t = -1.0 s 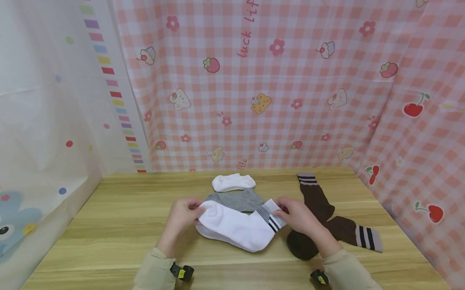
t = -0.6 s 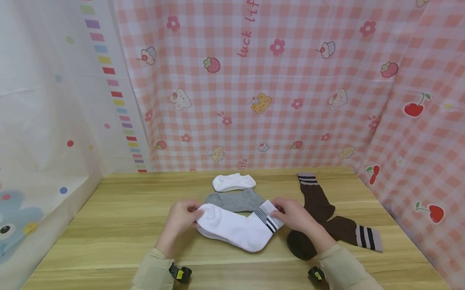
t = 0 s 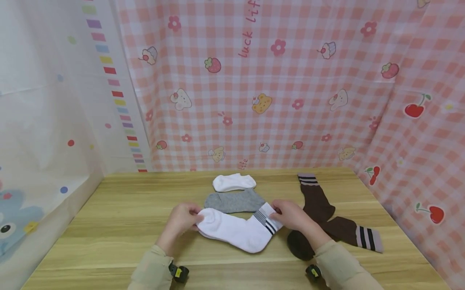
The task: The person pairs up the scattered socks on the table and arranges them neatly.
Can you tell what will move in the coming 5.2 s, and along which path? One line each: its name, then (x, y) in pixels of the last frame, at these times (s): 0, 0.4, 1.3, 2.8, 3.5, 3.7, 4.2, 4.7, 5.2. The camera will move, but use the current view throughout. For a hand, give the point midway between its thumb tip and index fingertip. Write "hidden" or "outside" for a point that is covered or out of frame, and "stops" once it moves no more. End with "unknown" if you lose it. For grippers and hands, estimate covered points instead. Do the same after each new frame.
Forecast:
left hand: (203, 215) (203, 218) (202, 219) (200, 217) (202, 210) (205, 208) (216, 207) (231, 208) (245, 213)
right hand: (268, 211) (269, 212) (270, 213) (269, 210) (270, 204) (272, 203) (282, 199) (293, 196) (306, 197)

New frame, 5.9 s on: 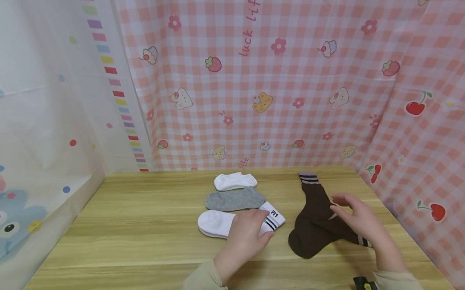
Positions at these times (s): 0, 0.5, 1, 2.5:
left hand: (267, 219) (280, 227) (288, 226) (291, 231)
right hand: (326, 199) (341, 203) (351, 205) (359, 227)

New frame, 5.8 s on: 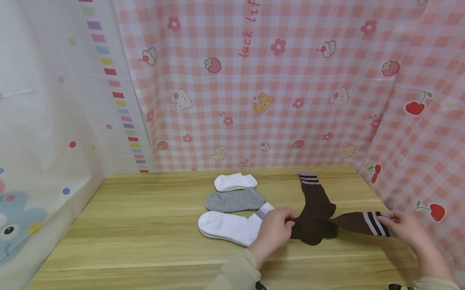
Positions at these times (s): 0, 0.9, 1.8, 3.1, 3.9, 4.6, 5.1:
brown sock with gray striped cuff: (333, 226) (328, 217) (302, 235) (288, 235) (284, 233) stops
left hand: (290, 217) (280, 206) (263, 214) (245, 218) stops

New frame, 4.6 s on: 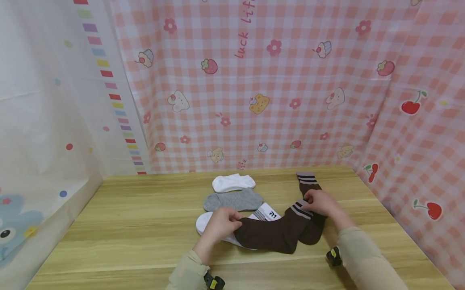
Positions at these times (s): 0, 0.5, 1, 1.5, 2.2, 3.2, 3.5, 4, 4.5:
brown sock with gray striped cuff: (281, 234) (281, 234) (273, 230) (263, 228) (253, 242) (251, 266) stops
left hand: (240, 220) (240, 221) (233, 217) (222, 212) (208, 222) (206, 237) (207, 240) stops
right hand: (300, 201) (301, 203) (303, 199) (299, 197) (291, 212) (289, 236) stops

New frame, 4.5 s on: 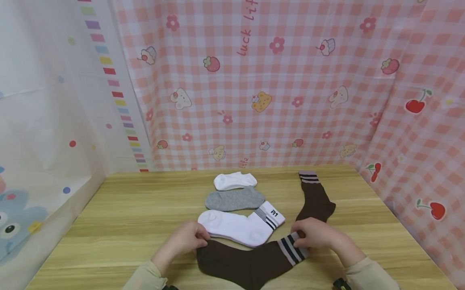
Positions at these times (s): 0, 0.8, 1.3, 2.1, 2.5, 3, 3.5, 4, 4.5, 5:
brown sock with gray striped cuff: (318, 204) (318, 204) (318, 204) (318, 204) (318, 204) (318, 204) (318, 203) (316, 203) (313, 209) (308, 228)
left hand: (207, 239) (207, 236) (207, 233) (215, 227) (220, 227) (228, 225) (236, 226) (243, 225) (249, 223) (261, 222)
right hand: (290, 238) (294, 235) (291, 227) (299, 223) (302, 229) (304, 232) (304, 228) (302, 218) (292, 216) (290, 214)

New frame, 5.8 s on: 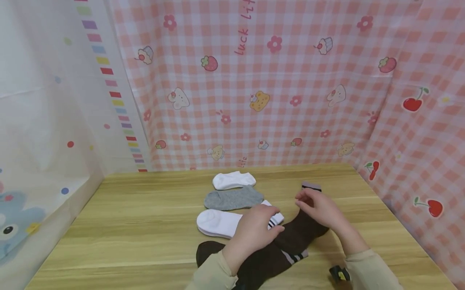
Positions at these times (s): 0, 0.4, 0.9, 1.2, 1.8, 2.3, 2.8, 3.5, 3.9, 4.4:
brown sock with gray striped cuff: (309, 225) (309, 225) (310, 222) (310, 222) (310, 222) (310, 222) (310, 222) (310, 224) (310, 221) (306, 212)
left hand: (277, 217) (282, 223) (285, 228) (282, 230) (282, 232) (280, 232) (282, 232) (281, 234) (283, 230) (279, 223)
right hand: (292, 199) (297, 191) (302, 185) (303, 184) (306, 186) (306, 188) (306, 188) (305, 189) (311, 182) (318, 167)

